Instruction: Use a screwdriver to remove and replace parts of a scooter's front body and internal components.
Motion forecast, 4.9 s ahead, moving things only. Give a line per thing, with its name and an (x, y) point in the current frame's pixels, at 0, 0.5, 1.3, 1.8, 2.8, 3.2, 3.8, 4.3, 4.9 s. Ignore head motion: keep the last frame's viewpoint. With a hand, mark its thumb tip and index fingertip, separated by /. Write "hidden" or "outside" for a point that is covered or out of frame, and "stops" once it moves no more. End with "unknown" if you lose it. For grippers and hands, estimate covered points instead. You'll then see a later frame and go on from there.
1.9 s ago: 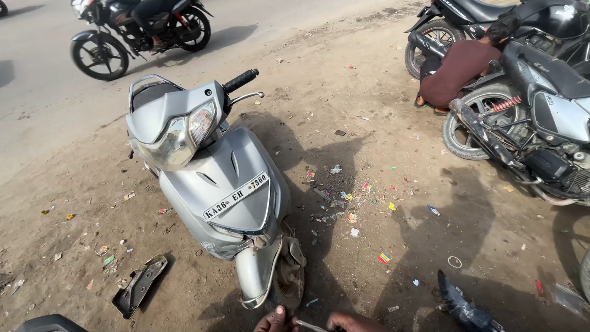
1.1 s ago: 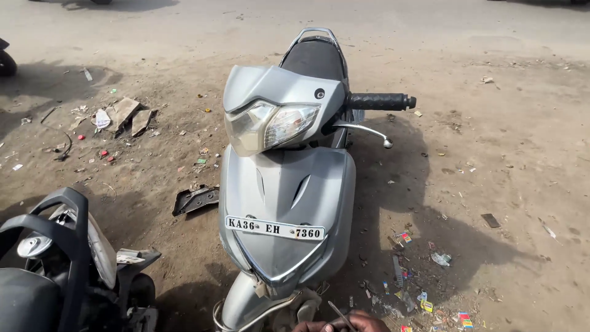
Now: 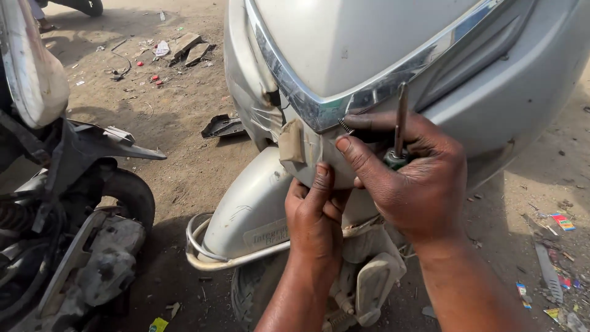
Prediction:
green-handled screwdriver: (397, 155) (399, 200) (373, 198) (362, 197) (360, 194) (382, 191) (383, 193) (376, 198) (375, 191)
small metal screw: (345, 126) (393, 156) hidden hidden hidden hidden (402, 234) hidden hidden
left hand: (322, 166)/(324, 158) (314, 140)/(335, 135) (340, 144)/(343, 139) (341, 137)/(343, 128) (335, 142)/(336, 140) (347, 155)/(343, 132) (358, 146)/(360, 144) (355, 146)/(354, 136) (351, 144)/(352, 135)
right hand: (341, 147)/(349, 130) (405, 164)/(394, 155) (365, 167)/(354, 156) (347, 164)/(342, 161) (351, 160)/(349, 156) (371, 159)/(368, 157) (375, 156)/(367, 151) (370, 155)/(358, 154) (358, 163)/(354, 157)

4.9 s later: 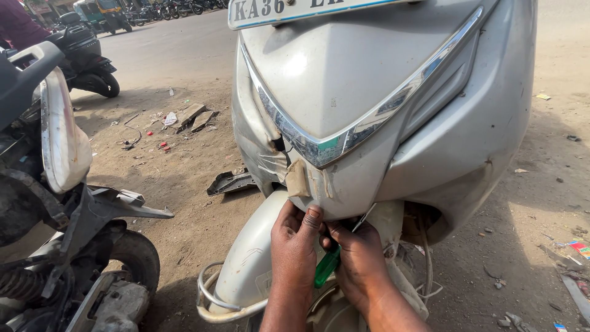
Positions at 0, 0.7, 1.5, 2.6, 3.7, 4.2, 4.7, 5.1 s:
left hand: (316, 204)/(319, 197) (315, 205)/(318, 190) (313, 198)/(316, 198) (303, 212)/(319, 197) (314, 202)/(319, 197) (311, 201)/(313, 190) (311, 202)/(313, 193) (309, 203)/(309, 187)
right hand: (326, 220)/(324, 215) (348, 213)/(339, 221) (331, 208)/(329, 213) (329, 213)/(329, 216) (327, 212)/(329, 214) (324, 214)/(331, 211) (328, 215)/(330, 213) (326, 216)/(328, 215)

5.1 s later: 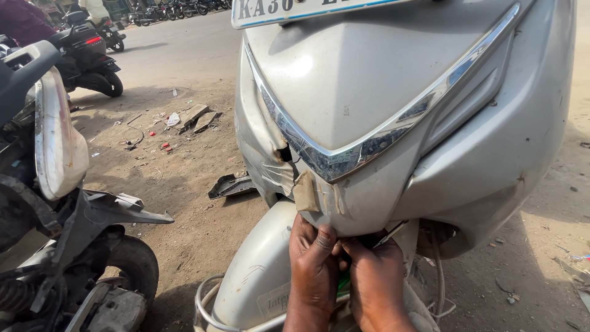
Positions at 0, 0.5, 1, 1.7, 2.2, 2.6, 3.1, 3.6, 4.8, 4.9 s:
green-handled screwdriver: (363, 258) (366, 256) (368, 259) (372, 262) (380, 264) (380, 264) (372, 259) (374, 256) (366, 258) (366, 258)
left hand: (328, 221)/(326, 201) (329, 221)/(326, 203) (328, 221)/(325, 205) (340, 221)/(337, 204) (338, 226)/(339, 213) (343, 226)/(343, 217) (340, 240)/(344, 213) (332, 215)/(339, 201) (334, 217)/(319, 191) (333, 218)/(319, 189)
right hand: (344, 233)/(346, 231) (346, 237)/(344, 240) (350, 231)/(345, 231) (356, 233)/(360, 226) (358, 233)/(361, 231) (357, 233)/(354, 238) (351, 229)/(350, 235) (353, 224)/(352, 232) (353, 233)/(345, 234) (353, 232)/(347, 233)

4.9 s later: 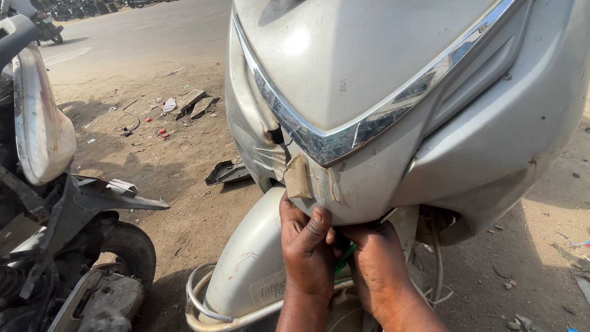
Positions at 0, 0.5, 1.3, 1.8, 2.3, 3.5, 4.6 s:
green-handled screwdriver: (353, 247) (354, 246) (356, 244) (355, 240) (354, 243) (371, 242) (369, 258)
left hand: (319, 207)/(308, 178) (319, 204)/(305, 177) (324, 206)/(319, 188) (325, 203)/(324, 196) (320, 202)/(323, 194) (346, 209)/(351, 209) (360, 209)/(367, 201)
right hand: (341, 221)/(335, 222) (340, 221)/(334, 223) (342, 219)/(335, 220) (339, 227)/(329, 233) (344, 214)/(333, 222) (365, 208)/(357, 213) (363, 262)/(360, 237)

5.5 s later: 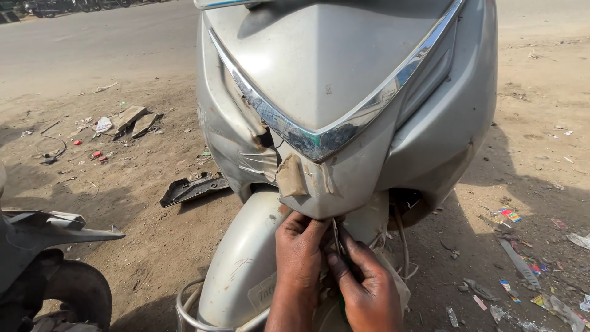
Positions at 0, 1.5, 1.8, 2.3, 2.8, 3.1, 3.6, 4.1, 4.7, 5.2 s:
green-handled screwdriver: (339, 260) (342, 262) (341, 259) (337, 254) (338, 249) (341, 250) (342, 254) (341, 256) (332, 266) (273, 264)
left hand: (326, 213)/(331, 210) (330, 212)/(334, 206) (332, 210)/(336, 207) (331, 208)/(334, 205) (329, 201)/(333, 198) (330, 202)/(335, 199) (332, 206)/(339, 202) (329, 205)/(337, 203) (295, 212)/(301, 202) (273, 226)/(278, 213)
right hand: (333, 263)/(332, 239) (349, 279)/(338, 265) (348, 275)/(337, 263) (346, 271)/(337, 262) (349, 262)/(333, 260) (349, 264)/(337, 259) (358, 266)/(339, 265) (358, 268)/(340, 265) (347, 277)/(337, 270) (350, 278)/(338, 273)

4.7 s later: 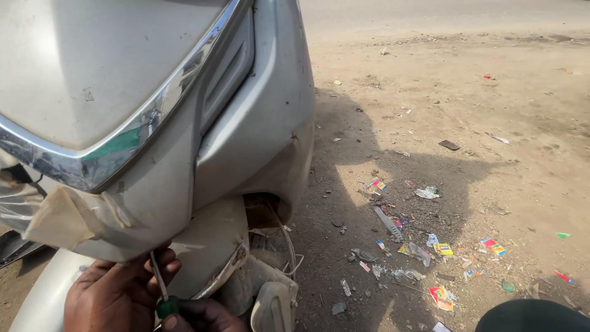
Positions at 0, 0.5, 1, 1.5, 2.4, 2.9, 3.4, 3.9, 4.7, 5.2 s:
green-handled screwdriver: (167, 301) (85, 323) (194, 290) (191, 290) (191, 293) (191, 291) (185, 287) (187, 281) (169, 296) (175, 293)
left hand: (122, 249)/(134, 234) (87, 274)/(101, 254) (163, 248)/(171, 240) (161, 250)/(171, 242) (168, 247)/(173, 242) (165, 247)/(173, 239) (166, 249)/(172, 239) (164, 245)/(173, 235) (158, 242)/(170, 240) (151, 246)/(162, 239)
right hand: (184, 308)/(177, 302) (194, 305)/(185, 304) (208, 322)/(199, 307) outside/(203, 318) (214, 320)/(187, 331) (222, 320)/(196, 327) (218, 326)/outside (216, 329)/(204, 320) outside outside

